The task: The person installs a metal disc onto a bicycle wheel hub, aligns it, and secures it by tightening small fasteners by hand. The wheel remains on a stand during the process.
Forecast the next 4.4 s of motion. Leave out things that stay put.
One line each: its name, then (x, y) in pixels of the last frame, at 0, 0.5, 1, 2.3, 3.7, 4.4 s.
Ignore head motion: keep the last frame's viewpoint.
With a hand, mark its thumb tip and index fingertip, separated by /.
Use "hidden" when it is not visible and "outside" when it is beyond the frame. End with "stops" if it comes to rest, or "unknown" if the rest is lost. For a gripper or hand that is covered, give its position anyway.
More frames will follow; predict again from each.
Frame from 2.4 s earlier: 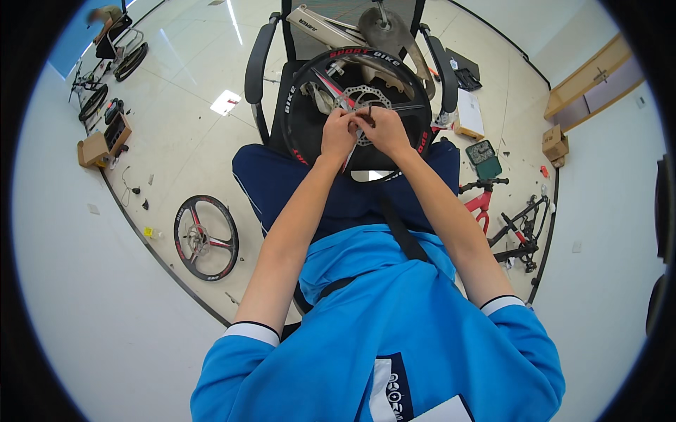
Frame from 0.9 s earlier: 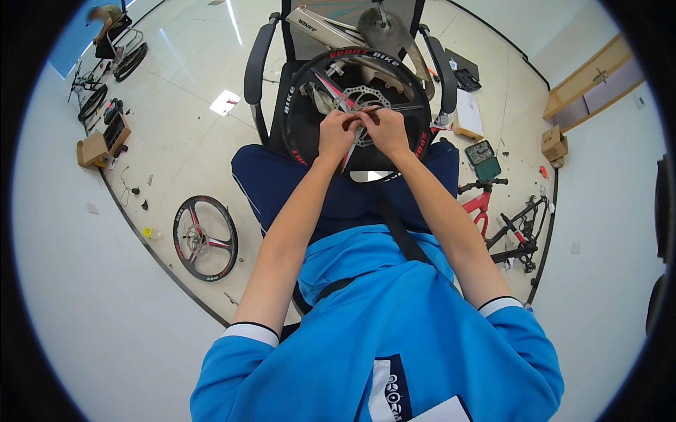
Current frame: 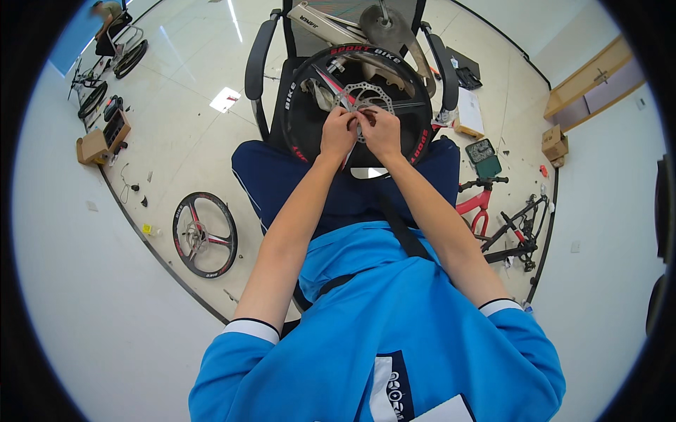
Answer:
small black hex key: (360, 112) (362, 109) (367, 110) (361, 110) (365, 106) (407, 126)
left hand: (356, 119)/(355, 115) (357, 119)/(355, 115) (357, 118)/(355, 115) (355, 118)/(357, 115) (359, 118)/(358, 112) (332, 114)/(328, 111)
right hand: (359, 114)/(360, 112) (361, 113)/(361, 112) (362, 116)/(362, 113) (356, 115)/(359, 112) (364, 108)/(363, 107) (400, 123)/(397, 126)

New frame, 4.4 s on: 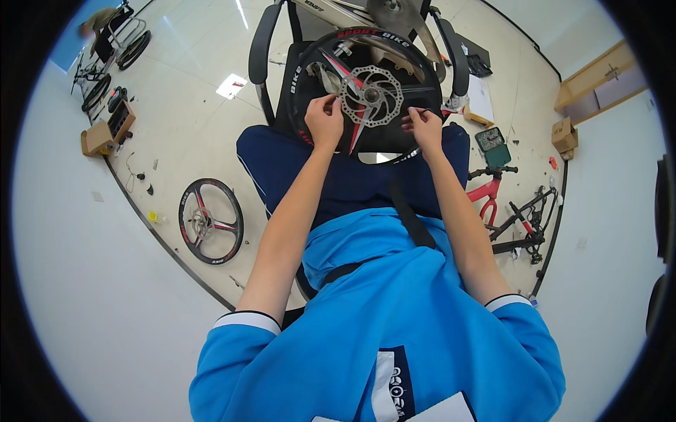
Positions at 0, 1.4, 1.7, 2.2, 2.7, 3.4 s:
small black hex key: (416, 111) (396, 116) (397, 119) (415, 145) (411, 146) (422, 97)
left hand: (339, 97)/(335, 95) (340, 91)/(334, 91) (341, 91)/(334, 90) (358, 101)/(356, 95) (362, 100)/(360, 94) (362, 101)/(361, 95)
right hand: (409, 107)/(405, 111) (390, 111)/(386, 115) (389, 114)/(385, 120) (407, 140)/(402, 144) (402, 142)/(398, 147) (414, 95)/(408, 96)

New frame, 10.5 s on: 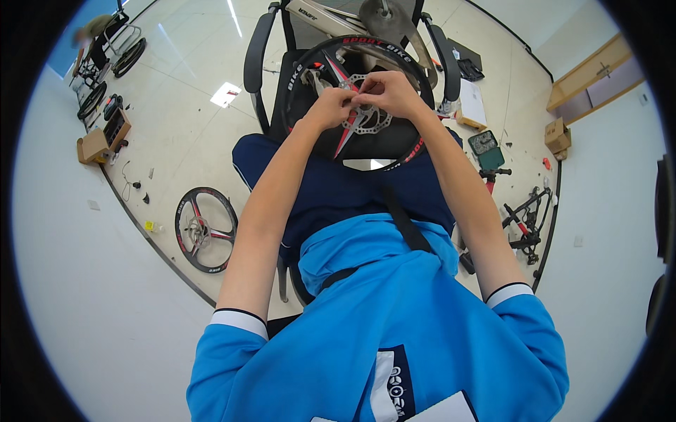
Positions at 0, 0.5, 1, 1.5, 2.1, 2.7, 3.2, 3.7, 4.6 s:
right hand: (358, 98)/(363, 92) (372, 80)/(368, 83) (370, 87)/(365, 91) (363, 95)/(367, 92) (366, 93)/(361, 88) (361, 87)/(362, 88) (361, 94)/(363, 89) stops

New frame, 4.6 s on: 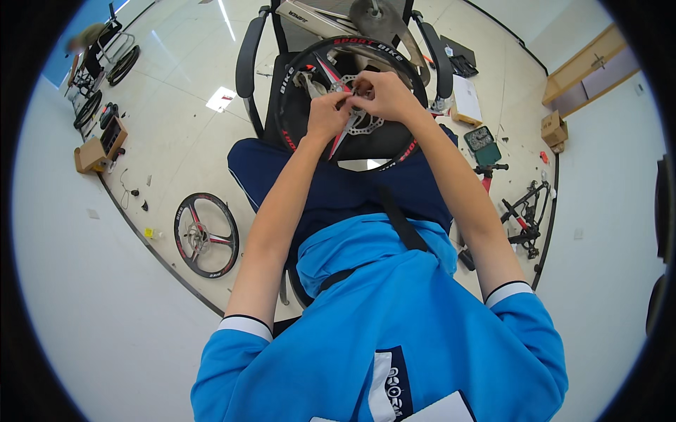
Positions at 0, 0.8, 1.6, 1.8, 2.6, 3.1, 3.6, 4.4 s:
right hand: (353, 97)/(361, 96) (356, 87)/(359, 83) (354, 96)/(358, 97) (353, 85)/(361, 93) (364, 91)/(361, 94) (362, 94)/(362, 90) (359, 105)/(361, 101) (360, 99)/(357, 112)

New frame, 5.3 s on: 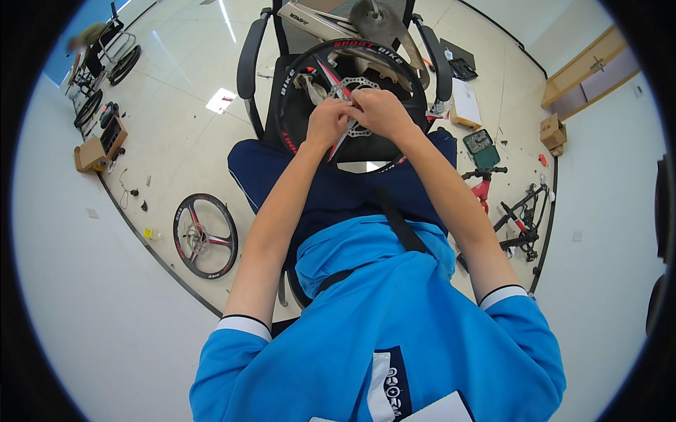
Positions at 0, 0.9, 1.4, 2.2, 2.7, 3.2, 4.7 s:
small black hex key: (352, 102) (347, 99) (351, 97) (383, 164) (385, 163) (350, 104) (348, 105)
left hand: (346, 114)/(352, 106) (347, 110)/(348, 111) (360, 115)/(361, 111) (331, 122)/(329, 124) (331, 123)/(331, 126) (332, 123)/(331, 126) (339, 126)/(339, 130)
right hand: (346, 110)/(358, 105) (344, 102)/(353, 101) (352, 102)/(360, 102) (383, 165)/(382, 167) (383, 164)/(382, 166) (351, 113)/(352, 109) (354, 111)/(354, 110)

